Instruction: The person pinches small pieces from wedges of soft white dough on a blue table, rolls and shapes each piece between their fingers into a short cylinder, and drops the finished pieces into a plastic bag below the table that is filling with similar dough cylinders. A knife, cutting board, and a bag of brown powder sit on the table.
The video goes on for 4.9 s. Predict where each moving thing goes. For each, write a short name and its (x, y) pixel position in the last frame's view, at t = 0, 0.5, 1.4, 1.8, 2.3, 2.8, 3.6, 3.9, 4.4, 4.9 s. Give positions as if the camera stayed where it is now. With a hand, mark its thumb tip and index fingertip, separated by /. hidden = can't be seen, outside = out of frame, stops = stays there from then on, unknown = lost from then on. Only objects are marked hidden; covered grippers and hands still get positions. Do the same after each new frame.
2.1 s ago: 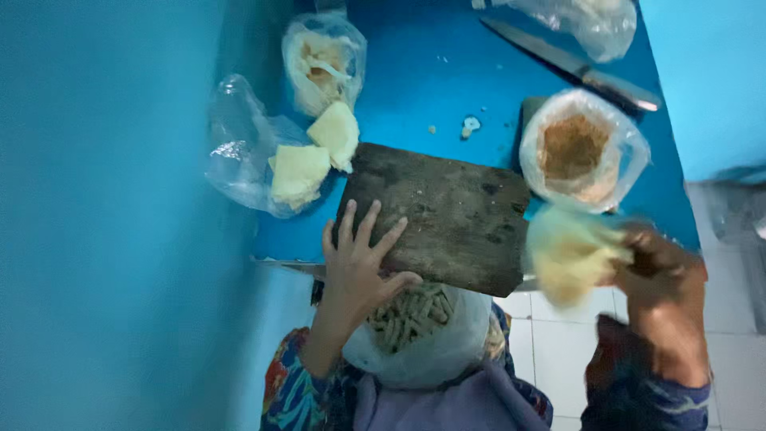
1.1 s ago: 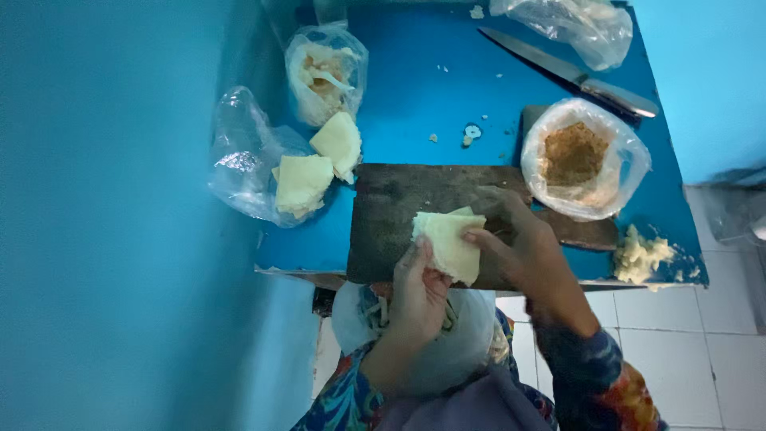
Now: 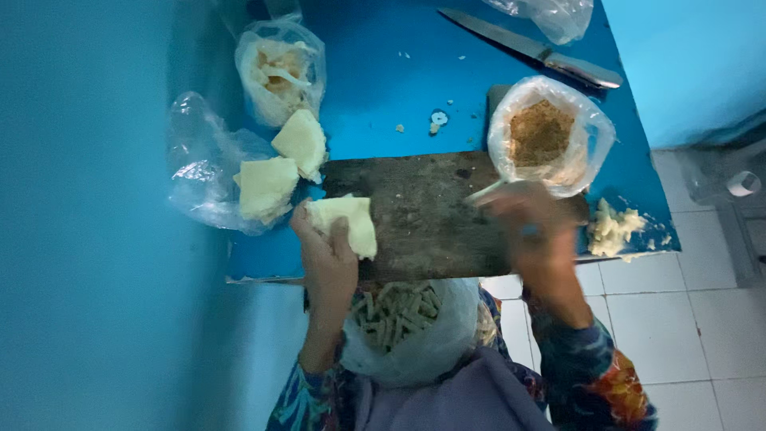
wedge-shaped stack of dough sheets: (345, 225) (335, 223) (306, 210) stops
thin dough sheet: (486, 193) (444, 222) (446, 229) (442, 231) (444, 224) (441, 224) (434, 225) stops
round stack of dough sheets: hidden hidden hidden hidden (360, 230) (349, 227) (379, 86) (396, 103) stops
crumpled clear plastic bag: (551, 17) (551, 17) (551, 17) (551, 17) (551, 17) (551, 17) (551, 17) (551, 17) outside outside
left hand: (340, 221)/(308, 202) (422, 264)/(418, 252) (445, 280)/(443, 250) (448, 283)/(447, 250) (432, 276)/(431, 250) (411, 276)/(414, 254) (420, 274)/(427, 250) (417, 275)/(426, 251) (424, 267)/(433, 248) (420, 267)/(428, 249)
right hand: (501, 210)/(485, 206) (667, 253)/(638, 233) (494, 233)/(456, 209) (472, 226)/(447, 200) (445, 247)/(433, 198) (397, 259)/(339, 209) (403, 57)/(401, 27) (401, 71)/(420, 26) outside outside

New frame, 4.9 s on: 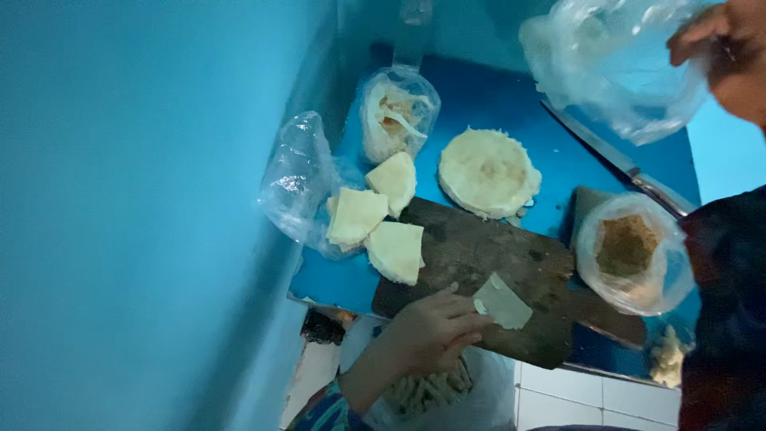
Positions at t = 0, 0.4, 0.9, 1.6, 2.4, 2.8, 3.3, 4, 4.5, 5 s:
round stack of dough sheets: (488, 172) (488, 172) (488, 172) (488, 172) (488, 172) (493, 173) (501, 173) (633, 222) (509, 203) (524, 160)
crumpled clear plastic bag: (616, 62) (593, 103) (635, 145) stops
large clear plastic bag: (299, 182) (299, 182) (308, 154) (301, 102) (441, 149) (434, 133) (430, 135) (487, 181) (519, 151) (544, 191)
left hand: (476, 339)/(488, 323) (293, 219)/(260, 202) (289, 177)/(276, 166) (218, 96)/(188, 36) (434, 143)/(416, 132) (364, 90)/(363, 82) (383, 101)/(372, 95) (492, 93)/(493, 94) (602, 232)/(623, 200) (588, 352)/(618, 346)
right hand: (664, 72)/outside (629, 107)/(575, 58) (344, 244)/(315, 168) (361, 197)/(351, 180) (491, 133)/(492, 75) (480, 142)/(516, 106) (484, 142)/(485, 136) (602, 195)/(657, 172) (499, 231)/(508, 199) (509, 136)/(520, 107)

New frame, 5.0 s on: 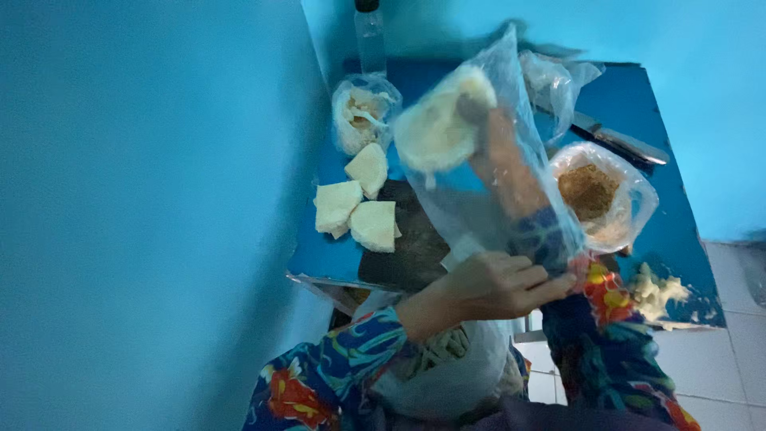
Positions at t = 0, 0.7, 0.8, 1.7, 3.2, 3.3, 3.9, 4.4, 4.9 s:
round stack of dough sheets: (443, 120) (435, 83) (435, 83) (435, 83) (435, 83) (435, 83) (435, 83) (435, 83) hidden
large clear plastic bag: (485, 150) (453, 106) (457, 107) (431, 97) (416, 125) stops
left hand: (553, 290)/(577, 279) (431, 150)/(416, 121) (441, 139)/(419, 104) (428, 161)/(415, 149) (447, 275)/(438, 269) (452, 270)/(443, 269) (454, 269)/(443, 260) (449, 271)/(443, 260) (452, 266)/(446, 257)
right hand: (456, 111)/(462, 85) (502, 113)/(511, 99) (469, 89)/(508, 60) (438, 88)/(438, 69) (562, 202)/(568, 187) (537, 232)/(529, 213) (559, 198)/(571, 173) (484, 259)/(493, 227) (487, 284)/(477, 234)

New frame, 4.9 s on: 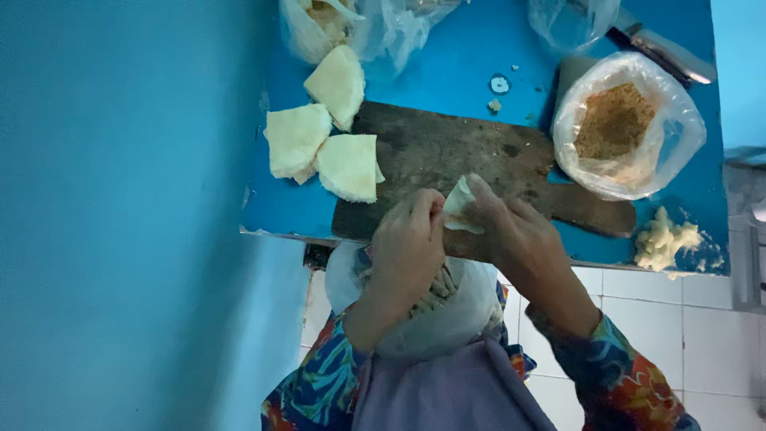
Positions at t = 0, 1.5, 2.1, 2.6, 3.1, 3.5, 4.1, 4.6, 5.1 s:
wooden cutting board: (448, 180) (448, 180) (448, 180) (448, 180) (448, 180) (448, 180) (448, 180) (448, 183) (470, 187)
wedge-shaped stack of dough sheets: (348, 166) (348, 166) (348, 166) (348, 166) (348, 166) (348, 166) (348, 166) (362, 161) (346, 144)
thin dough sheet: (462, 207) (467, 195) (464, 193) (464, 190) (464, 199) (460, 193) (452, 260) hidden hidden
left hand: (445, 213)/(438, 203) (444, 226)/(457, 209) (449, 227)/(458, 206) (455, 201)/(450, 194) (443, 218)/(448, 200) (465, 222)/(451, 175) (485, 364)/(494, 349) (402, 177)/(357, 134) (361, 160)/(337, 131)
right hand: (483, 232)/(478, 177) (488, 234)/(477, 178) (477, 235)/(474, 174) (486, 204)/(478, 140) (482, 208)/(488, 145) (487, 224)/(470, 171) (480, 267)/(472, 221) (591, 228)/(578, 173) (615, 242)/(611, 162)

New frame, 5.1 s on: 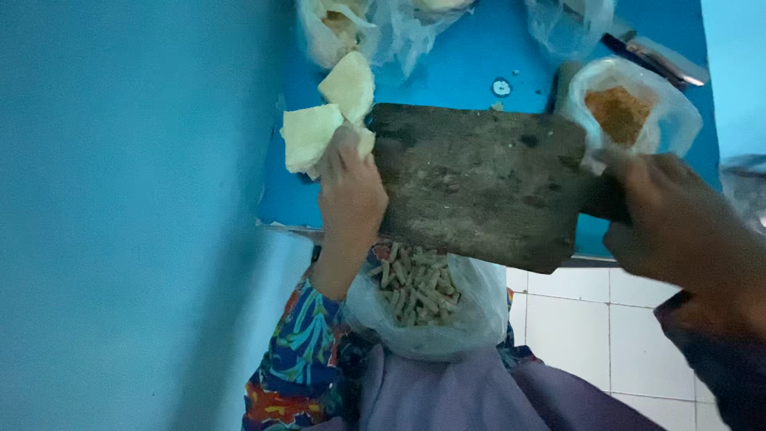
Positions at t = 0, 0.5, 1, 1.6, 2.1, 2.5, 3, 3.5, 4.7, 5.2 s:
wooden cutting board: (474, 186) outside outside outside hidden hidden hidden hidden hidden hidden
wedge-shaped stack of dough sheets: (357, 144) (375, 156) (377, 165) (380, 169) (367, 173) (442, 209) (455, 170) (462, 161) stops
plastic bag of dough rolls: (425, 297) (425, 297) (425, 297) (425, 297) (425, 297) (425, 297) (426, 293) (446, 302) (450, 313) (457, 300)
left hand: (370, 159)/(348, 132) (385, 165)/(365, 139) (394, 177)/(375, 148) (399, 185)/(379, 153) (369, 179)/(349, 155) (409, 211)/(396, 178) (387, 244)/(346, 218) (378, 256)/(378, 265) (384, 283)/(357, 248) (401, 259)/(402, 251)
right hand: (615, 237)/(609, 160) (624, 117)/(637, 27) outside outside (604, 55)/outside (459, 219)/(467, 146) (481, 192)/(490, 151) (513, 294)/(517, 267) (526, 291)/(534, 265) (480, 173)/(479, 142)

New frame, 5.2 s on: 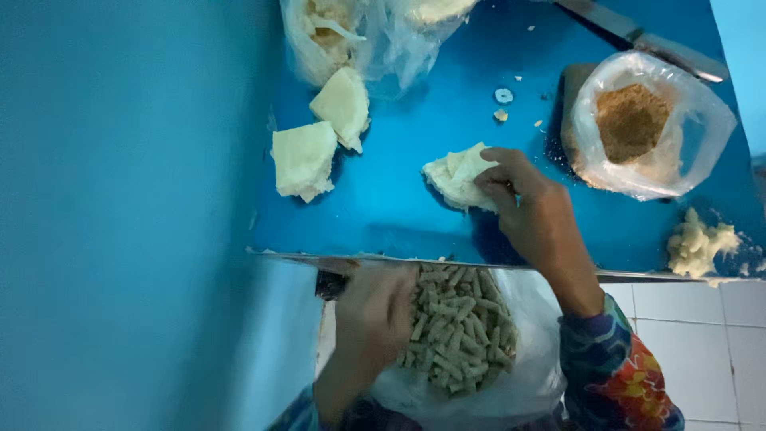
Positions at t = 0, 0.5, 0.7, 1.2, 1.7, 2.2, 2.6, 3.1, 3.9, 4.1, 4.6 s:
wedge-shaped stack of dough sheets: (463, 178) (470, 181) (471, 180) (438, 192) (422, 194) (428, 194) (419, 189) (398, 193) stops
thin dough sheet: hidden hidden hidden hidden hidden (433, 188) (492, 179) (459, 207) (485, 218) (500, 233) (495, 227)
left hand: (406, 284)/(407, 275) (461, 180)/(445, 167) (473, 179)/(455, 162) (411, 201)/(411, 174) (406, 209)/(397, 184) (432, 208)/(411, 168) (411, 192)/(394, 164) (454, 204)/(458, 201) (474, 229)/(482, 217) (481, 231)/(473, 205) (494, 245)/(486, 230)
right hand: (487, 186)/(483, 153) (496, 185)/(498, 148) (495, 194)/(511, 147) (532, 189)/(571, 125) (432, 208)/(430, 160) (452, 181)/(464, 134) (525, 166)/(530, 133) (487, 227)/(513, 180) (497, 232)/(519, 185) (518, 226)/(520, 190) (507, 239)/(539, 183)

